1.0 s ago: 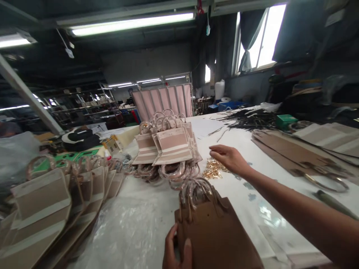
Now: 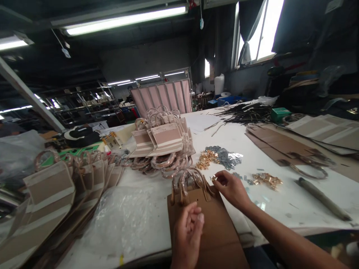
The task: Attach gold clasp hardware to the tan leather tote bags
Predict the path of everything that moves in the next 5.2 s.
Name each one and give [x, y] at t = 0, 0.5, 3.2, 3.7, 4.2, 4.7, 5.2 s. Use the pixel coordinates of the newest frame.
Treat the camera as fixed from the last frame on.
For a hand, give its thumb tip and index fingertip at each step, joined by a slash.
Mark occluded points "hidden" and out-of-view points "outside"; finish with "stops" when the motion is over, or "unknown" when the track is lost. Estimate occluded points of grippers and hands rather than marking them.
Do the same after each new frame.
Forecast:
tan leather tote panel with handles: [210, 232] [210, 232] hidden [190, 238] [199, 264] [204, 262] [203, 259]
gold turn-lock clasp: [214, 178] [199, 216] hidden hidden [202, 227] [202, 219] [204, 215]
left hand: [201, 214]/[198, 205] [201, 217]/[202, 213] unknown
right hand: [214, 179]/[214, 178] [203, 218]/[203, 218] unknown

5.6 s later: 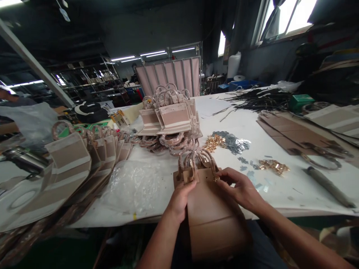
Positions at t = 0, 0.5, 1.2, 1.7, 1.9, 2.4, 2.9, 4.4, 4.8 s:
tan leather tote panel with handles: [214, 214] [211, 213] [211, 215] [212, 216] [211, 215] [210, 215] [211, 216] [202, 212] [215, 206]
gold turn-lock clasp: [217, 178] [208, 179] [207, 178] [208, 180] [208, 179] [208, 181] [209, 182] hidden [204, 179]
right hand: [217, 181]/[216, 179] [210, 178]/[205, 178] [208, 179]/[202, 178] [208, 181]/[203, 181] [208, 180]/[205, 181] [206, 180]/[204, 181] [208, 181]/[206, 182] [208, 186]/[201, 188] [254, 168]/[249, 164]

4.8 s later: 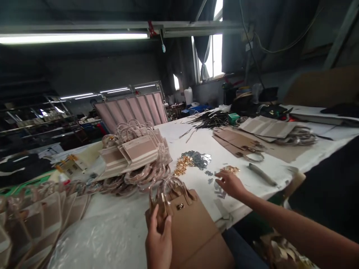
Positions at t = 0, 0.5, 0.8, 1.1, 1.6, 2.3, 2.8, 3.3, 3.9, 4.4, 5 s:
tan leather tote panel with handles: [194, 235] [196, 238] [198, 243] [195, 262] [193, 263] [197, 265] [197, 265] [197, 259] [188, 252] [189, 230] [192, 244]
small gold strap fitting: hidden hidden [214, 173] [176, 218] [175, 218] [174, 218] [175, 219] [174, 218] [164, 215] [163, 212] hidden
left hand: [169, 215]/[159, 206] [173, 210]/[168, 221] [165, 211]/[165, 221] [156, 223]/[154, 218] [152, 228]/[155, 219] [156, 230]/[159, 222] [156, 227]/[159, 220] [156, 229]/[160, 222] [157, 220]/[156, 217] unknown
right hand: [218, 181]/[214, 178] [223, 174]/[224, 176] [212, 177]/[211, 178] [172, 225]/[173, 225] [168, 226]/[173, 226] [167, 227]/[166, 222] [165, 225]/[165, 227] [165, 224]/[164, 221] [167, 222]/[164, 221] [226, 175]/[223, 172] [210, 176]/[210, 178]

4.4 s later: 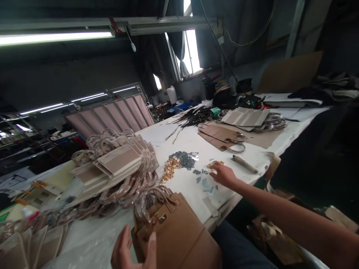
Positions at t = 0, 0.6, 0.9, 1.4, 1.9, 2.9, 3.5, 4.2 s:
tan leather tote panel with handles: [181, 239] [184, 253] [184, 258] [185, 263] [189, 255] [190, 264] [190, 263] [192, 262]
small gold strap fitting: hidden [193, 180] [190, 186] [184, 196] [178, 208] [179, 207] [180, 210] [182, 205]
right hand: [211, 173]/[208, 170] [193, 180]/[194, 181] [181, 216]/[181, 220] [176, 222]/[175, 224] [179, 202]/[183, 205] [181, 209]/[180, 210] [185, 208]/[183, 209] [188, 208]/[185, 212]

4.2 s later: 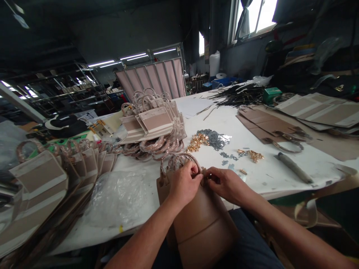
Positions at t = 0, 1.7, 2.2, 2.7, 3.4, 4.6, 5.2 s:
tan leather tote panel with handles: [201, 219] [171, 220] [112, 247] [124, 185] [153, 123] [148, 120] [148, 120]
tan leather tote panel with handles: hidden hidden hidden hidden [181, 177] [185, 199] [190, 206]
left hand: [199, 176]/[195, 175] [176, 222]/[170, 199] [71, 265]/[93, 220] [89, 158]/[100, 146] [154, 130]/[152, 122] [169, 193]/[158, 186] [166, 189]/[155, 180]

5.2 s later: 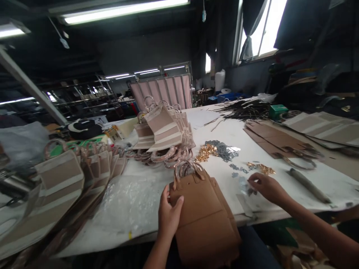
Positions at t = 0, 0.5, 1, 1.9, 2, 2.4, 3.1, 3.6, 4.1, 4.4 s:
tan leather tote panel with handles: [202, 215] [198, 225] [198, 227] [202, 237] [203, 238] [208, 232] [211, 231] [207, 219] [204, 207] [208, 203]
small gold strap fitting: [248, 182] [190, 188] [192, 195] [187, 196] [189, 197] [190, 195] [187, 193] [184, 191] [186, 183] [186, 183]
left hand: [180, 195]/[168, 185] [180, 188]/[175, 189] [165, 192]/[171, 193] [170, 202]/[176, 198] [173, 203]/[178, 198] [182, 206]/[184, 199] [185, 200]/[185, 197] [183, 191]/[181, 190] [184, 189]/[170, 181] [186, 187]/[179, 175]
right hand: [250, 181]/[249, 182] [188, 192]/[191, 188] [186, 196]/[186, 191] [186, 201]/[185, 206] [187, 202]/[187, 207] [192, 202]/[190, 202] [193, 203]/[189, 203] [189, 197]/[190, 194] [251, 161]/[248, 159] [251, 161]/[248, 161]

